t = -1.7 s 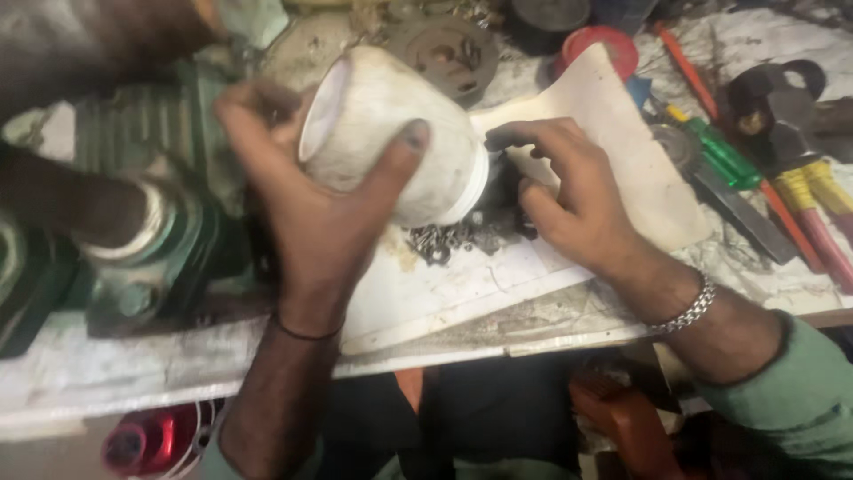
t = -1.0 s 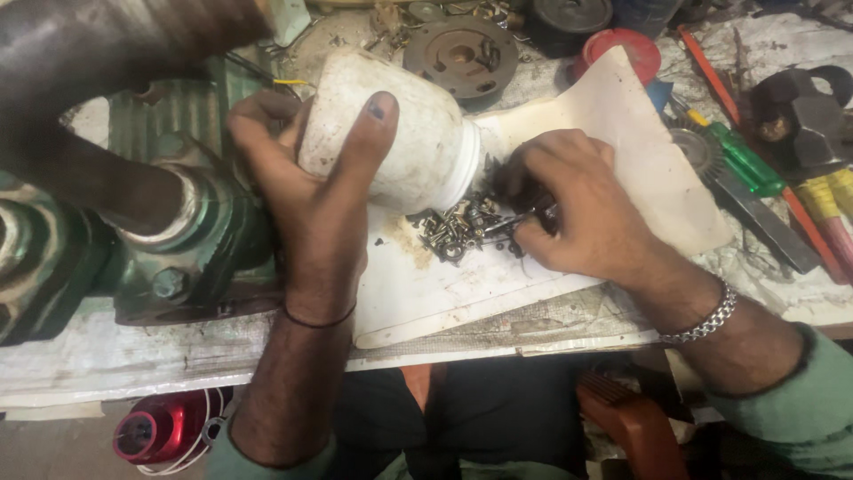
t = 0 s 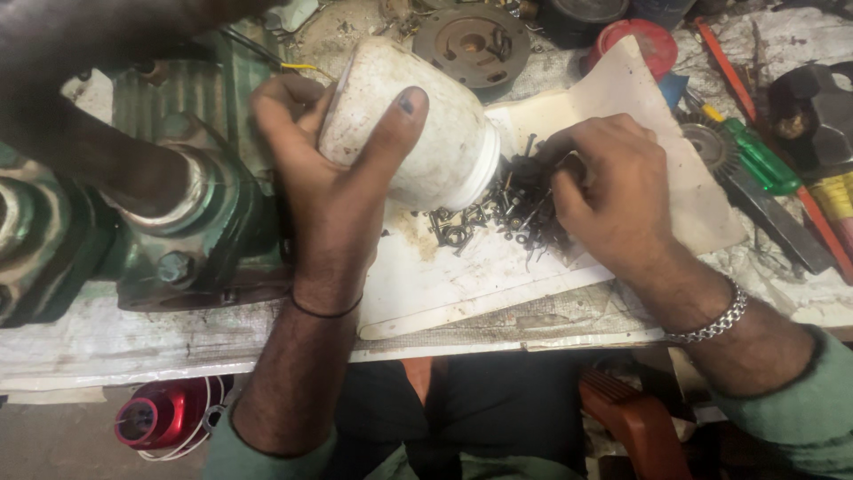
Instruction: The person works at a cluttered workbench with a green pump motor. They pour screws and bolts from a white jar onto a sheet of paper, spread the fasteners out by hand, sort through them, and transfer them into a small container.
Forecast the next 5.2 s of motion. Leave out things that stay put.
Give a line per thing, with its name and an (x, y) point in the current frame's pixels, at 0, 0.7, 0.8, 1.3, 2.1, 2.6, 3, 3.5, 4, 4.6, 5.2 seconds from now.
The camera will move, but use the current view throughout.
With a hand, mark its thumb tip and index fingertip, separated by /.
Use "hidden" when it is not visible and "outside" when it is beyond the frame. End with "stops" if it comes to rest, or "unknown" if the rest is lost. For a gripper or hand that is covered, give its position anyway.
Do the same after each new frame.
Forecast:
white plastic jar: (411, 127) (462, 128) (457, 121) (445, 115) (429, 116) (426, 111) (420, 106) (420, 108) (455, 127) (465, 134) (476, 158)
pile of screws, bolts and washers: (496, 211) (533, 219) (533, 219) (533, 219) (487, 223) (481, 222) (482, 217) (489, 215) (505, 229) stops
left hand: (400, 106)/(316, 73) (513, 134)/(392, 41) (500, 127)/(387, 52) (481, 109)/(377, 44) (426, 83)/(344, 63) (406, 74)/(343, 62) (391, 68)/(344, 64) (383, 73)/(342, 64) (370, 48)/(400, 61) (371, 59)/(433, 60) (395, 71)/(452, 84)
right hand: (563, 174)/(551, 161) (582, 164)/(557, 138) (582, 163)/(558, 138) (571, 170)/(543, 146) (500, 267)/(491, 194) (517, 263)/(486, 208) (523, 215)/(517, 181) (559, 185)/(543, 174) (513, 214)/(541, 185) (525, 207)/(548, 184) (553, 207)/(586, 188)

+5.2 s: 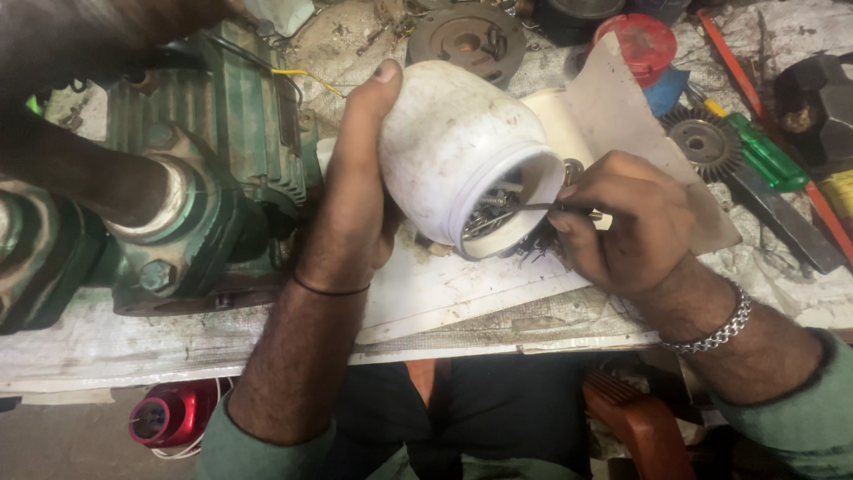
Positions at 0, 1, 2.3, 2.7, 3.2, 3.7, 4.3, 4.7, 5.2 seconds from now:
white plastic jar: (469, 157) (465, 136) (464, 124) (436, 107) (429, 88) (535, 117) (391, 296) stops
pile of screws, bolts and washers: (530, 243) (530, 243) (530, 243) (530, 243) (530, 243) (530, 243) (475, 188) (488, 200) (493, 200)
thin metal rod: (533, 207) (543, 166) hidden hidden hidden hidden hidden hidden hidden
left hand: (384, 71)/(446, 83) (367, 69)/(440, 70) (497, 171)/(373, 52) (464, 128)/(346, 41) (318, 93)/(332, 34) (453, 141)/(425, 17) (429, 357)/(345, 254) (443, 366)/(333, 262) (441, 363)/(322, 261)
right hand: (549, 206)/(582, 187) (552, 175)/(592, 134) (577, 164)/(547, 78) (568, 154)/(549, 80) (533, 197)/(559, 95) (554, 210)/(564, 126) (486, 265)/(469, 224) (536, 203)/(529, 167) (555, 168)/(543, 148)

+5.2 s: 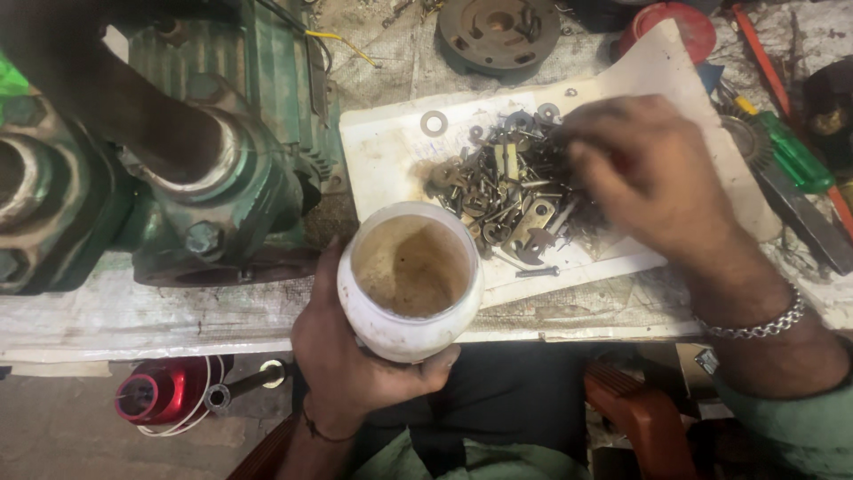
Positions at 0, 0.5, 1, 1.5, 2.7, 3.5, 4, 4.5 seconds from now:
white plastic jar: (409, 281) (413, 275) (453, 207) (439, 194) (437, 185) (417, 174) (423, 173) (438, 180)
pile of screws, bolts and washers: (513, 187) (577, 194) (577, 194) (577, 194) (565, 200) (546, 192) (546, 185) (574, 216)
folded sheet of paper: (540, 189) (577, 183) (592, 198) stops
red plastic piece: (551, 156) (551, 156) (665, 176) (657, 147) (433, 205) (421, 196) (427, 195) (440, 201)
left hand: (459, 348)/(343, 239) (448, 344)/(370, 232) (446, 273)/(388, 153) (441, 245)/(371, 144) (446, 250)/(361, 142) (443, 238)/(336, 145) (446, 237)/(338, 144) (455, 245)/(358, 139)
right hand: (582, 156)/(571, 135) (734, 165)/(772, 110) (702, 200)/(672, 157) (655, 185)/(642, 144) (599, 279)/(567, 210) (574, 268)/(527, 229) (571, 244)/(538, 222) (563, 143)/(542, 135)

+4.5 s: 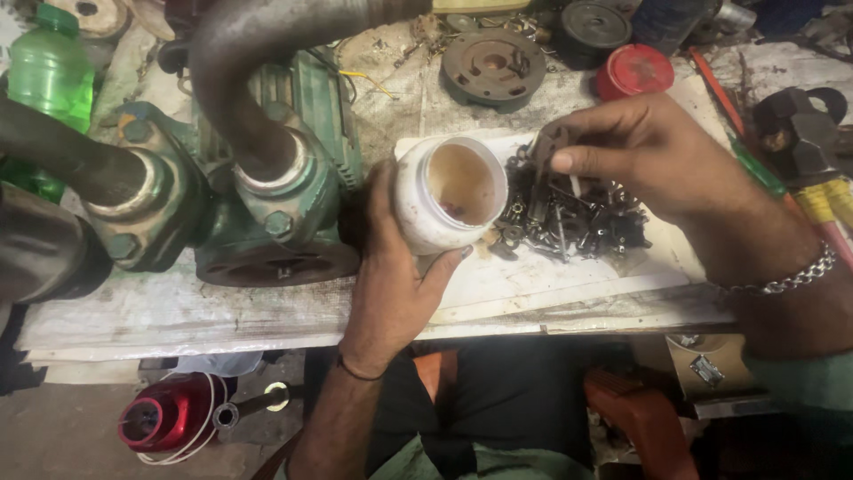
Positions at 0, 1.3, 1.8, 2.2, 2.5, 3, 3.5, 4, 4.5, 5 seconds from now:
white plastic jar: (448, 195) (440, 197) (438, 201) (434, 200) (435, 199) (442, 199) (442, 201) (425, 200) (418, 200) (414, 201)
pile of screws, bolts and washers: (566, 207) (566, 207) (556, 202) (559, 201) (560, 203) (564, 200) (564, 200) (547, 203) (553, 198) (540, 196)
flat dark metal bracket: (544, 160) (446, 207) hidden hidden hidden hidden hidden hidden hidden hidden
black part with metal tab: hidden hidden (621, 219) (606, 183) (612, 190) (635, 156) (537, 181) (432, 207) stops
left hand: (463, 253)/(380, 160) (458, 254)/(372, 166) (456, 257)/(376, 170) (456, 255)/(372, 167) (455, 254)/(373, 167) (460, 253)/(378, 167) (460, 256)/(382, 167) (457, 254)/(365, 169) (452, 255)/(359, 172) (449, 256)/(359, 173)
right hand: (554, 161)/(536, 156) (535, 189)/(524, 153) (628, 256)/(627, 215) (588, 237)/(585, 159) (587, 226)/(578, 175) (636, 169)/(615, 148) (499, 200)/(462, 140) (608, 254)/(590, 206) (644, 198)/(619, 173) (614, 228)/(568, 192)

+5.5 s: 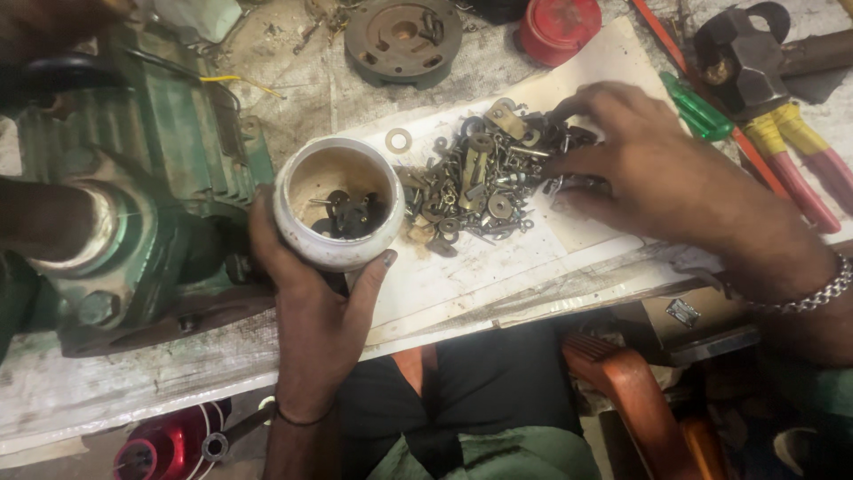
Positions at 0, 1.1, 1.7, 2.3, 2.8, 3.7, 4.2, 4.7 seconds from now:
white plastic jar: (339, 204) (341, 206) (342, 206) (321, 179) stops
pile of screws, bolts and washers: (486, 171) (484, 172) (493, 172) (480, 171) (488, 176) (506, 173) stops
left hand: (386, 260)/(259, 192) (387, 262)/(261, 192) (390, 263)/(263, 192) (354, 251)/(247, 188) (236, 375)/(202, 381) (242, 297)/(229, 306) (240, 308)/(225, 301) (231, 306)/(216, 317)
right hand: (562, 211)/(560, 175) (536, 246)/(514, 212) (576, 195)/(561, 159) (528, 237)/(496, 206) (555, 219)/(547, 192) (271, 339)/(232, 311) (283, 334)/(218, 297) (288, 359)/(215, 320)

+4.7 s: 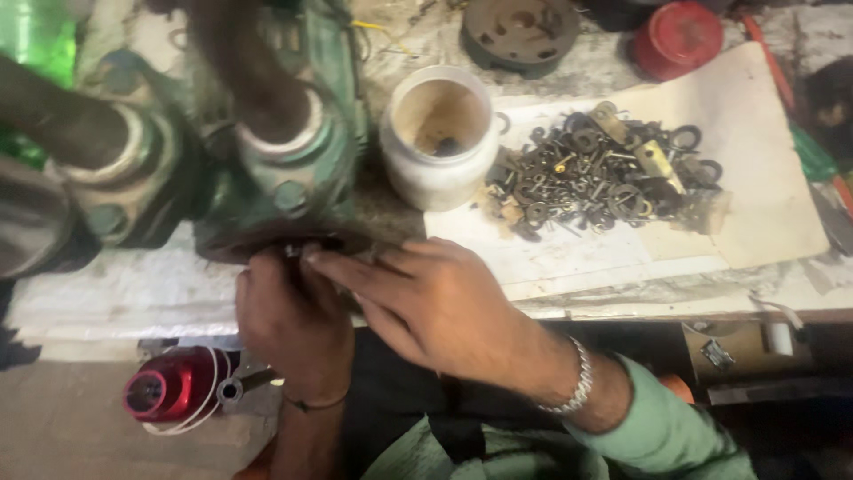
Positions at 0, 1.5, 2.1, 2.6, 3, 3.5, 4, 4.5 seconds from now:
pile of screws, bolts and washers: (600, 173) (570, 169) (569, 165) (575, 173) (577, 174) (607, 162) (580, 171) (599, 160)
left hand: (310, 248)/(293, 256) (279, 251)/(289, 266) (268, 257)/(297, 285) (278, 253)/(297, 266) (278, 255)/(299, 271) (275, 255)/(301, 290) (282, 262)/(302, 267) (294, 254)/(297, 268)
right hand: (367, 305)/(318, 250) (600, 233)/(601, 196) (585, 229)/(573, 181) (602, 245)/(596, 210) (608, 247)/(615, 195) (504, 267)/(488, 212) (585, 205)/(599, 178) (544, 241)/(547, 194)

